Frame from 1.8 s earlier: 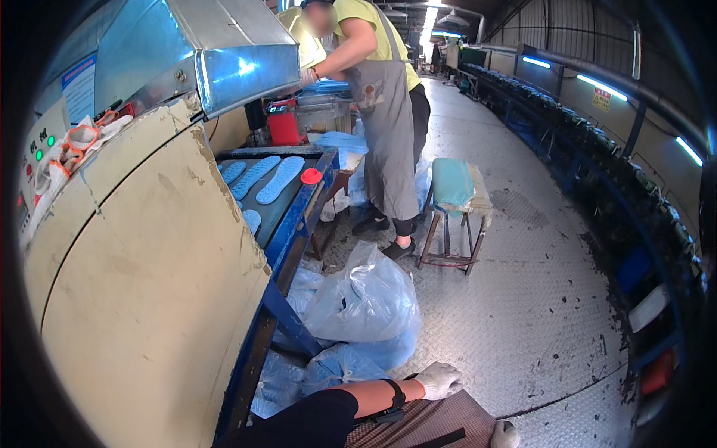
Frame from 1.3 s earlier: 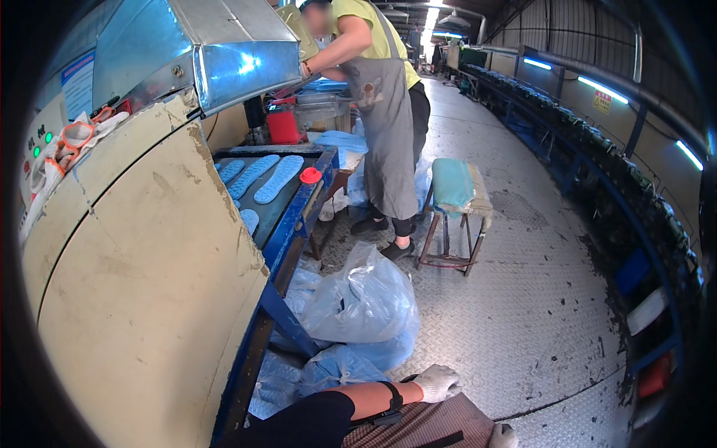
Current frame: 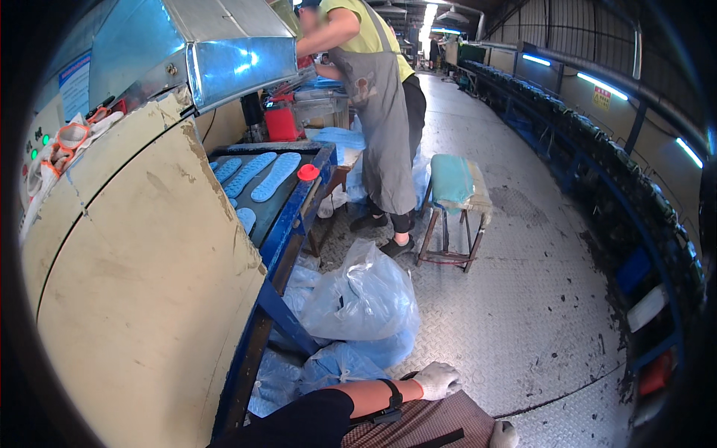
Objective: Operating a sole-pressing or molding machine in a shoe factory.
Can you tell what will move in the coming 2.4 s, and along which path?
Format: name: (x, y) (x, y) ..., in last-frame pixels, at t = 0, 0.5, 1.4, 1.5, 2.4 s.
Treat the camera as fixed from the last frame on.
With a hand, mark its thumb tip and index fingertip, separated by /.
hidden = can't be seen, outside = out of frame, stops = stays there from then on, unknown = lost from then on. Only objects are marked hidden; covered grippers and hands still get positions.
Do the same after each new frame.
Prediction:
right hand: (499, 420)/(496, 424) (500, 422)/(496, 425) outside outside (494, 423)/(495, 427)

